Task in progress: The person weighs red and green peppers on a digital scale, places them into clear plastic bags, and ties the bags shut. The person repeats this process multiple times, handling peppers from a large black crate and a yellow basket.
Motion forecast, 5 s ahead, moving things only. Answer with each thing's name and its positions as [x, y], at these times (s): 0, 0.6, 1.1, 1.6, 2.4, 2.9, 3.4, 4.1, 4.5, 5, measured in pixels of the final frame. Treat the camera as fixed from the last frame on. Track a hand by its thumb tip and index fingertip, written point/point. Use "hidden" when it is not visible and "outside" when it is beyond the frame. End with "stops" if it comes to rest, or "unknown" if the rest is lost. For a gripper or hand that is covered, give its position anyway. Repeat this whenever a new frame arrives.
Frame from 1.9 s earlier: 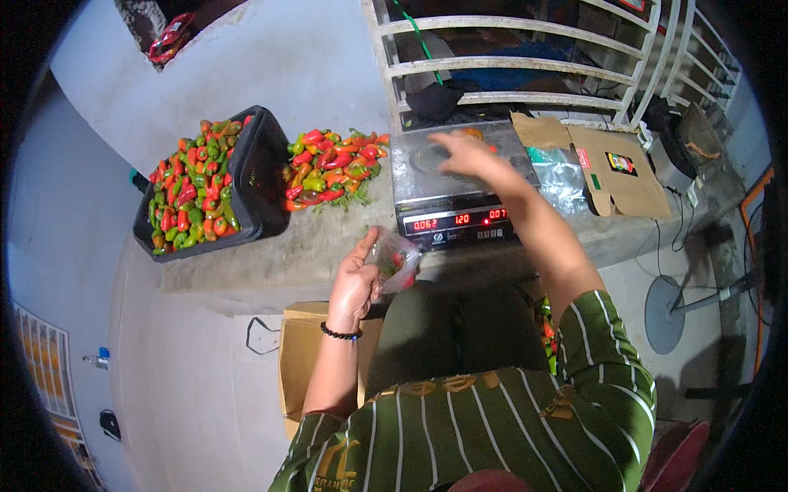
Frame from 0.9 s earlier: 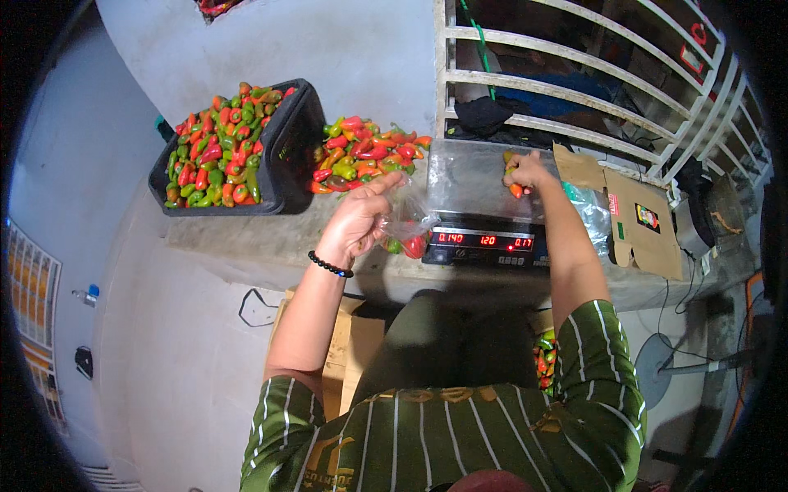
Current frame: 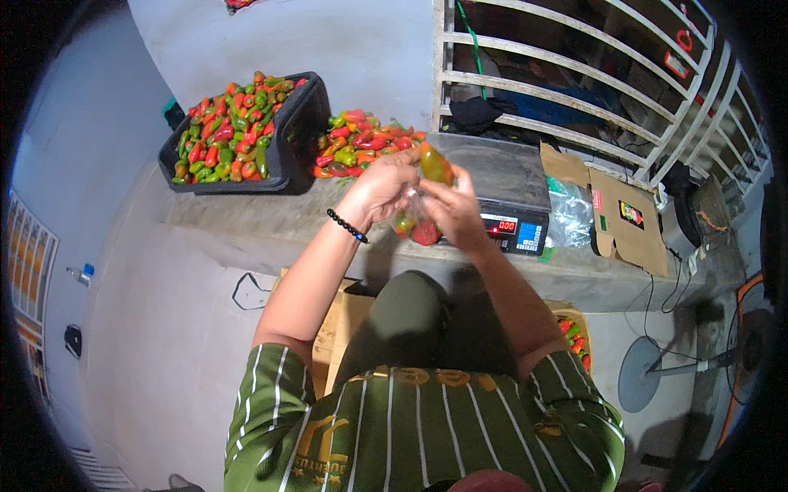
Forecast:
clear plastic bag of peppers: [416, 219] [429, 251] [404, 240] [421, 290] [466, 332] [473, 252] [481, 135] [486, 142] stops
left hand: [414, 180]/[431, 158] [432, 217]/[444, 183] [395, 214]/[413, 178] [396, 239]/[416, 224] [451, 349]/[464, 332] [396, 243]/[403, 235] [426, 298]/[428, 293] stops
right hand: [429, 200]/[425, 180] [446, 234]/[441, 227] [438, 245]/[450, 235] [471, 261]/[467, 257] [479, 336]/[471, 321] [488, 179]/[488, 172] [494, 70]/[499, 68] [480, 111]/[481, 81] [486, 105]/[488, 81] [505, 74]/[524, 62]

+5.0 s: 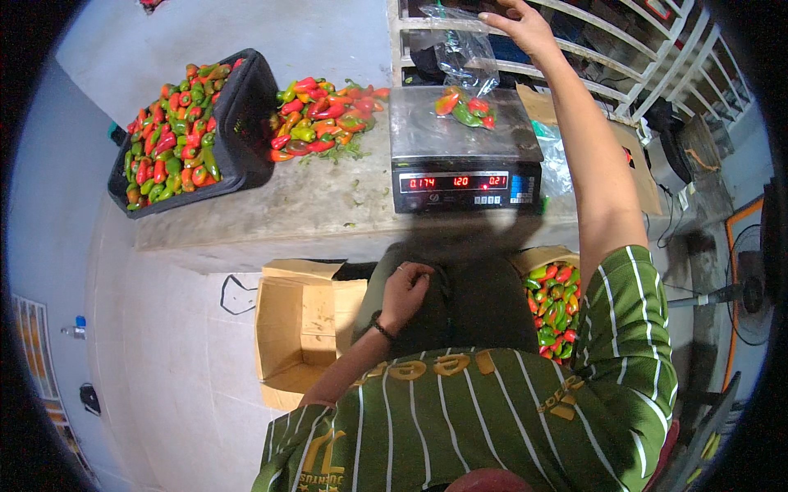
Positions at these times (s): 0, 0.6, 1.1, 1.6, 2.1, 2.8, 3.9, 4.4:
clear plastic bag of peppers: [465, 89] [465, 89] [465, 89] [465, 89] [465, 89] [465, 89] [486, 102] [467, 332]
left hand: [424, 276]/[428, 270] [424, 275]/[427, 270] [377, 243]/[415, 238] [389, 256]/[431, 236] [421, 257]/[453, 255] [460, 273]/[474, 273] [446, 249]/[428, 213] [471, 357]/[474, 347]
right hand: [483, 15]/[502, 1] [540, 29]/[535, 44] [400, 272]/[389, 245] [384, 319]/[373, 274] [431, 275]/[430, 240] [522, 100]/[556, 69] [527, 30]/[523, 34] [496, 375]/[505, 365]

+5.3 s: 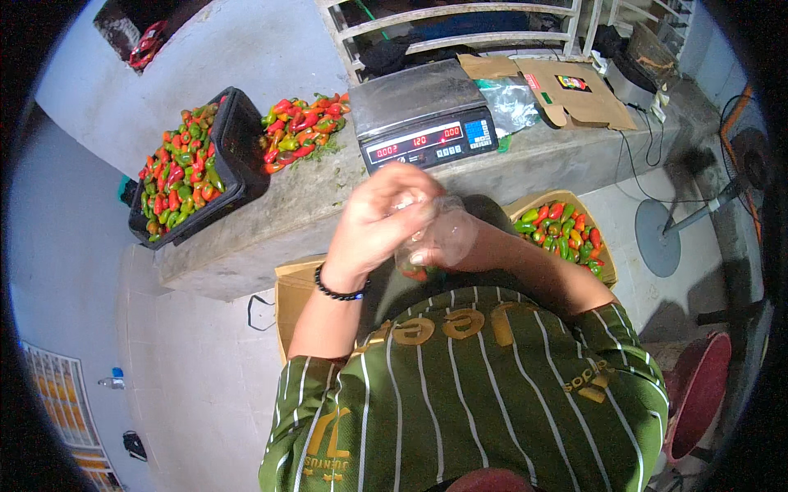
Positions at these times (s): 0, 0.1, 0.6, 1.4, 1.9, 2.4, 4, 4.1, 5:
clear plastic bag of peppers: [428, 244] [428, 244] [404, 235] [415, 256] [413, 266] [414, 247] [385, 229] [385, 230] [386, 236]
left hand: [425, 209]/[429, 190] [372, 276]/[391, 183] [459, 289]/[468, 276] [406, 223]/[421, 229] [425, 265]/[434, 257] [387, 207]/[408, 198] [371, 206]/[382, 217] [373, 207]/[383, 216] [374, 215]/[388, 220]
right hand: [420, 265]/[411, 246] [423, 268]/[416, 260] [376, 240]/[372, 231] [442, 271]/[433, 254] [418, 251]/[422, 246] [431, 205]/[413, 183] [434, 255]/[416, 253] [437, 250]/[416, 251] [435, 270]/[411, 266]

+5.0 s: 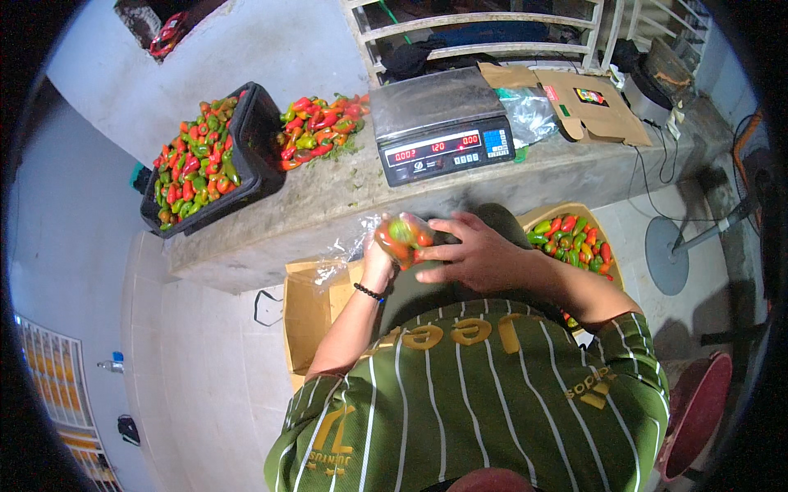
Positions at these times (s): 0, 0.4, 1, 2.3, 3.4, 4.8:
clear plastic bag of peppers: [401, 239] [426, 241] [419, 250] [426, 250] [419, 254] [407, 288]
left hand: [391, 216]/[405, 222] [403, 227]/[414, 244] [409, 232]/[421, 240] [400, 228]/[412, 249] [389, 223]/[405, 211] [433, 278]/[420, 273]
right hand: [449, 275]/[426, 269] [445, 247]/[434, 228] [451, 248]/[423, 249] [442, 259]/[433, 233] [440, 272]/[434, 240] [417, 303]/[381, 261]

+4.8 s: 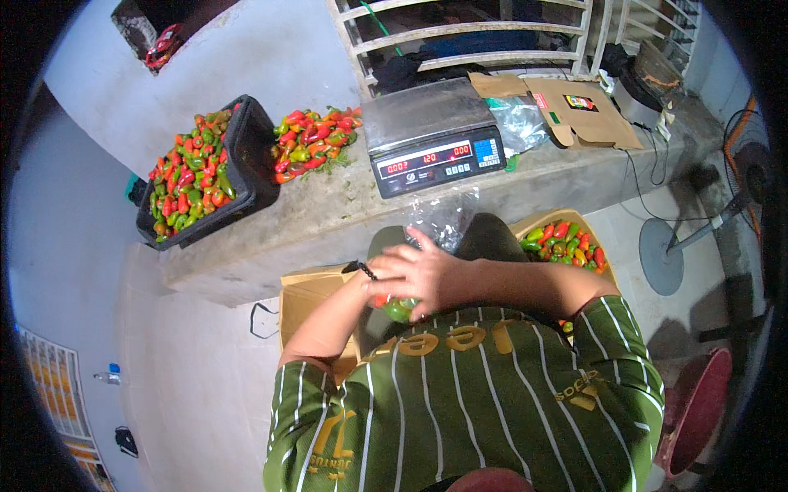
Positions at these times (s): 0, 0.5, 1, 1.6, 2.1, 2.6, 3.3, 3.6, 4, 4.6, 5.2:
clear plastic bag of peppers: [401, 299] [412, 293] [407, 297] [407, 303] [459, 284] [437, 286] [432, 219] [431, 290] [432, 224] [450, 224] [473, 239]
left hand: [428, 288]/[414, 284] [432, 285]/[425, 281] [431, 281]/[416, 282] [426, 286]/[418, 281] [444, 282]/[449, 287] [450, 273]/[452, 281] [440, 228]/[439, 221] [440, 256]/[441, 250] [454, 245]/[447, 216] [446, 240]/[450, 172] [491, 224]/[490, 201]
right hand: [413, 313]/[376, 273] [448, 254]/[430, 234] [521, 184]/[519, 177] [430, 289]/[428, 256] [459, 270]/[449, 287] [467, 256]/[450, 246] [462, 218]/[465, 237] [449, 246]/[450, 240] [470, 164]/[473, 157] [499, 176]/[495, 162] [479, 160]/[483, 145]

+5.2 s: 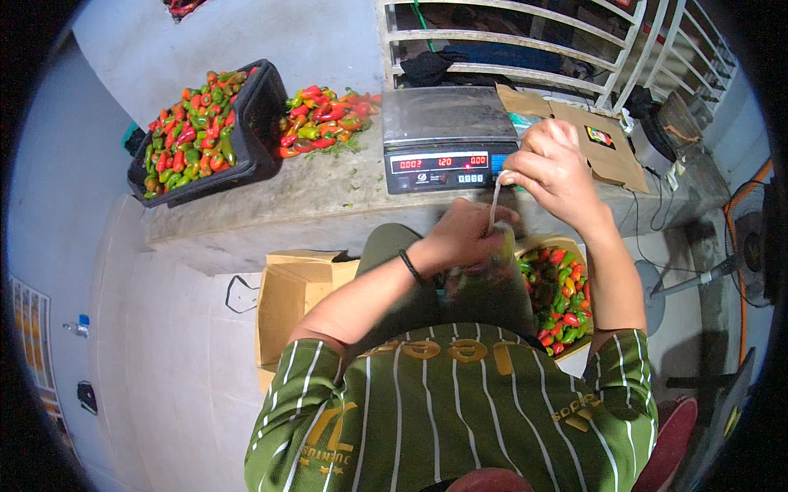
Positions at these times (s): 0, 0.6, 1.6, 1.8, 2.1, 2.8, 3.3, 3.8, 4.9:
clear plastic bag of peppers: [485, 256] [481, 222] [492, 204] [466, 270] [445, 219] [432, 231] [449, 248] [435, 195] [467, 210]
left hand: [503, 243]/[504, 219] [469, 213]/[478, 187] [464, 204]/[465, 200] [462, 245]/[462, 243] [430, 214]/[435, 214] [424, 218]/[426, 218] [434, 228]/[433, 229] [433, 195]/[435, 189] [436, 223]/[434, 222]
right hand: [511, 179]/[518, 165] [515, 174]/[522, 166] [466, 253]/[454, 268] [468, 235]/[462, 247] [458, 214]/[464, 213] [456, 217]/[457, 225] [455, 221]/[455, 226] [453, 204]/[456, 200] [444, 234]/[438, 235]

